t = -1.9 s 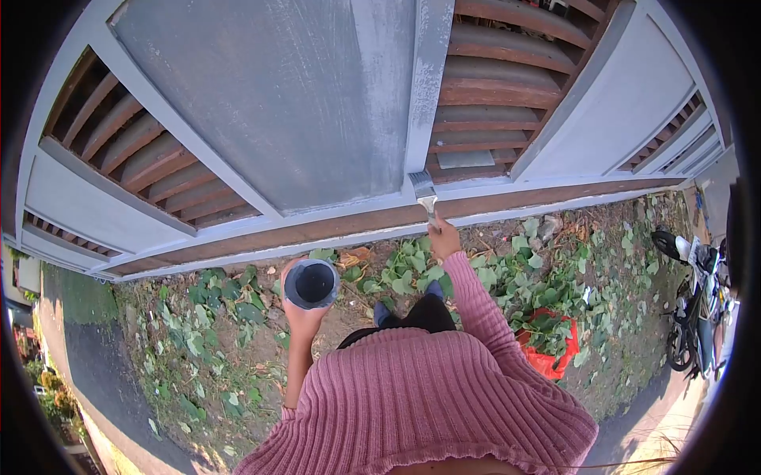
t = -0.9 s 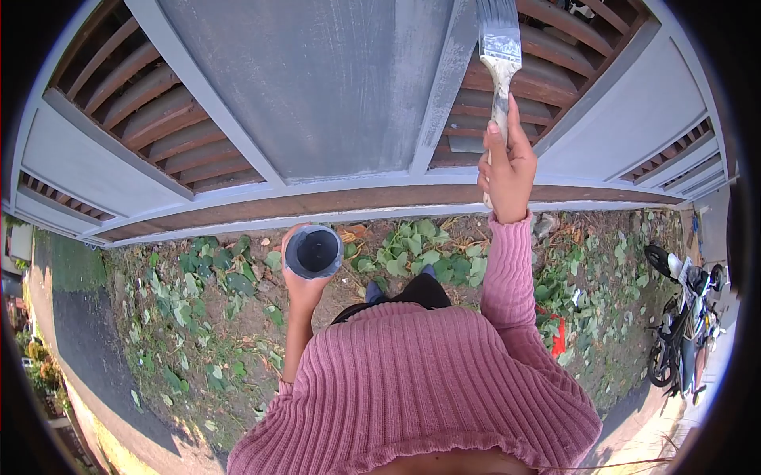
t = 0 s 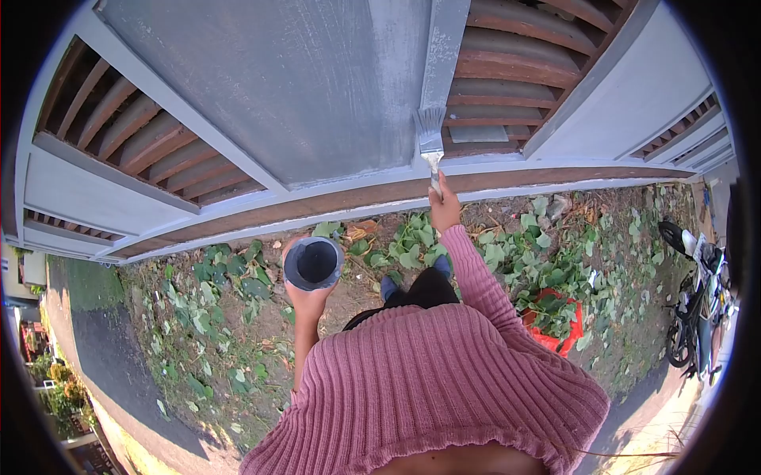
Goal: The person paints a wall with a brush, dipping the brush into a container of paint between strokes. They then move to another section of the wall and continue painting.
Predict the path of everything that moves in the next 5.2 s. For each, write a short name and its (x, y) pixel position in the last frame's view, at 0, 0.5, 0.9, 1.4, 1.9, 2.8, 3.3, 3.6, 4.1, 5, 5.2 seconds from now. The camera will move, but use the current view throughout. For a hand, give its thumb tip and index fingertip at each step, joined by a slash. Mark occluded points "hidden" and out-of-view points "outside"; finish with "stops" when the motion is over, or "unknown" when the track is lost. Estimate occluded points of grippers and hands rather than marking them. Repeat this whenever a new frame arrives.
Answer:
paintbrush with white handle: (432, 154) (432, 162) (439, 141) (453, 97) (468, 25) hidden hidden outside (496, 38) outside outside
left hand: (338, 268)/(306, 241) (341, 267)/(307, 238) (338, 266)/(302, 237) (342, 270)/(309, 239) (338, 274)/(305, 246) (347, 277)/(311, 246) (341, 286)/(308, 257) (342, 286)/(311, 257) (353, 277)/(322, 246) (345, 272)/(315, 243) unknown
right hand: (431, 189)/(441, 168) (431, 189)/(439, 173) (440, 175)/(448, 155) (453, 144)/(463, 119) (465, 81)/(478, 53) outside outside (481, 25)/outside (496, 100)/(512, 65) (504, 56)/(515, 18) (487, 60)/(490, 19)

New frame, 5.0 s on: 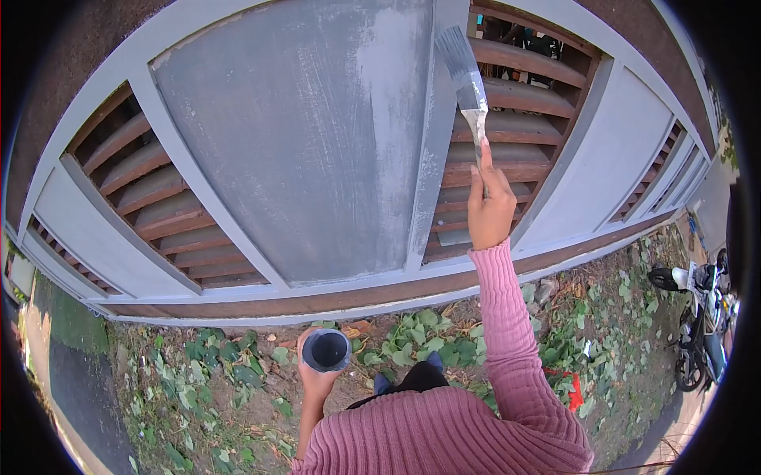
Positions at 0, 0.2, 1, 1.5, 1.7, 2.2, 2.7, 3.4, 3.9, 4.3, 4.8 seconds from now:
paintbrush with white handle: (474, 115) (460, 120) (457, 127) (476, 172) (483, 89) (455, 142) (449, 184) (434, 238) (426, 295) (438, 253) (459, 204)
plastic cup of gray paint: (326, 350) (327, 351) (332, 356) (332, 357) (343, 356) (326, 359) (341, 356) (354, 355) (348, 358) (339, 364) (344, 359)
right hand: (478, 173)/(486, 140) (465, 176)/(467, 142) (463, 185)/(466, 150) (480, 229)/(485, 196) (489, 156)/(493, 115) (467, 201)/(465, 166) (457, 239)/(458, 209) (440, 283)/(439, 255) (435, 319)/(431, 302) (445, 283)/(444, 263) (462, 251)/(469, 224)

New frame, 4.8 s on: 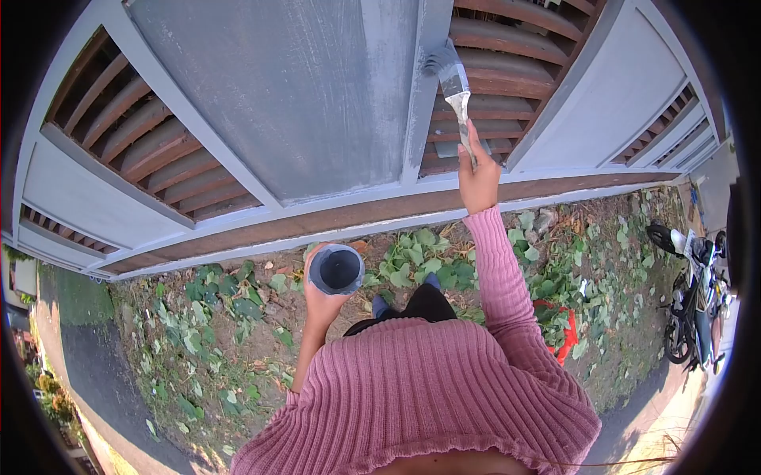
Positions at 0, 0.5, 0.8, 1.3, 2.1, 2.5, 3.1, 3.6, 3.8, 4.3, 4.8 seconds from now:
paintbrush with white handle: (458, 101) (446, 84) (434, 129) (425, 197) (438, 159) (456, 118) (445, 63) (430, 127) (428, 145) (419, 202) (427, 161)
plastic cup of gray paint: (337, 270) (336, 266) (345, 258) (349, 260) (334, 269) (342, 267) (332, 272) (341, 260) (340, 259) (326, 270) (326, 262)
left hand: (359, 279)/(331, 247) (359, 275)/(330, 244) (366, 268)/(338, 236) (371, 275)/(347, 242) (358, 278)/(329, 247) (364, 276)/(336, 245) (355, 279)/(324, 253) (363, 267)/(334, 238) (363, 268)/(334, 238) (349, 276)/(319, 250) (348, 269)/(318, 242)
right hand: (462, 150)/(468, 122) (448, 132)/(456, 101) (437, 174)/(443, 145) (431, 226)/(431, 201) (448, 191)/(448, 169) (464, 158)/(468, 134) (448, 114)/(454, 83) (435, 174)/(440, 145) (433, 190)/(437, 160) (426, 232)/(425, 213) (434, 192)/(438, 171)

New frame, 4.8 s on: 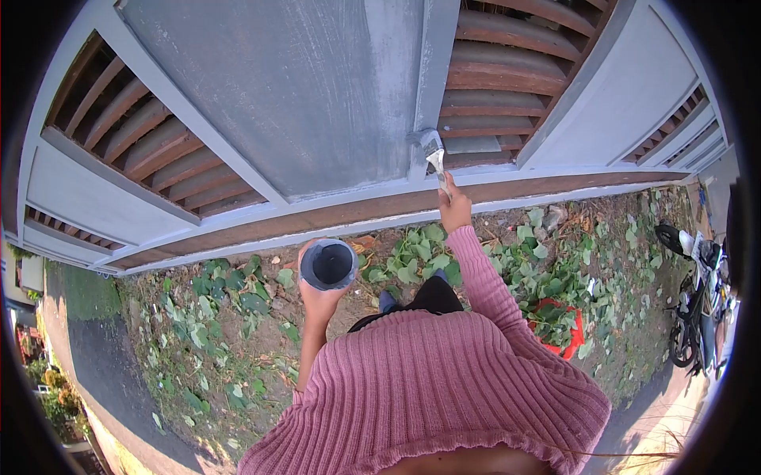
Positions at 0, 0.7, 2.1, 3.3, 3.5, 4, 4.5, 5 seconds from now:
paintbrush with white handle: (435, 159) (449, 92) (446, 51) (425, 180) (428, 172) (446, 116) (482, 19) (452, 99)
left hand: (352, 271)/(322, 243) (357, 270)/(325, 240) (352, 281)/(322, 252) (360, 277)/(331, 244) (358, 274)/(328, 241) (365, 280)/(334, 247) (366, 286)/(337, 252) (362, 274)/(331, 244)
right hand: (442, 191)/(446, 170) (448, 138)/(458, 113) (442, 103)/(456, 76) (425, 201)/(430, 187) (431, 193)/(436, 179) (451, 153)/(457, 131) (481, 73)/(492, 43) (452, 143)/(461, 115)

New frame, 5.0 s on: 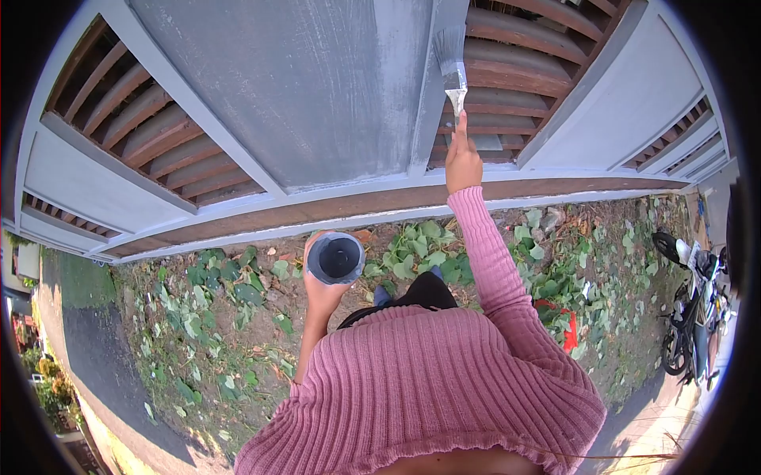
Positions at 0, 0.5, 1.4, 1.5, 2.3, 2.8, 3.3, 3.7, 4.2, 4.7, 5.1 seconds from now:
paintbrush with white handle: (457, 95) (448, 134) (449, 137) (453, 125) (490, 42) (447, 136) (436, 166) (427, 188) (427, 212) (430, 192) (442, 176)
plastic cup of gray paint: (337, 259) (330, 260) (319, 261) (317, 262) (329, 268) (324, 266) (327, 259) (322, 260) (319, 262) (320, 263) (324, 268)
right hand: (454, 139)/(465, 112) (454, 181)/(456, 149) (473, 153)/(465, 145) (479, 142)/(471, 133) (502, 97)/(504, 68) (449, 173)/(455, 151) (439, 202)/(442, 179) (431, 222)/(432, 198) (430, 233)/(429, 223) (436, 212)/(436, 203) (448, 206)/(449, 191)

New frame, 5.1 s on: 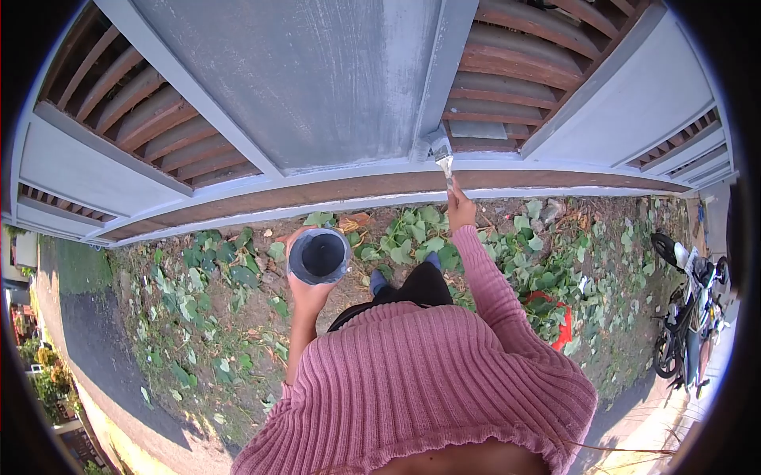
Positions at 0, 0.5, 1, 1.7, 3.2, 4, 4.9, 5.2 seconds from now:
paintbrush with white handle: (445, 163) (466, 75) (457, 103) (500, 1) (481, 49) (451, 107) (427, 189) (433, 165)
plastic cup of gray paint: (320, 256) (325, 257) (333, 247) (338, 242) (331, 256) (332, 256) (313, 269) (321, 265)
left hand: (344, 264)/(312, 232) (353, 268)/(323, 234) (359, 258)/(329, 225) (364, 253)/(335, 221) (358, 265)/(325, 229) (357, 268)/(326, 232) (339, 278)/(307, 250) (348, 272)/(318, 244)
right hand: (450, 194)/(452, 178) (462, 117)/(471, 99) (455, 142)/(463, 123) (503, 52)/(509, 29) (490, 106)/(490, 80) (457, 154)/(456, 150) (429, 212)/(432, 200) (435, 194)/(438, 180)

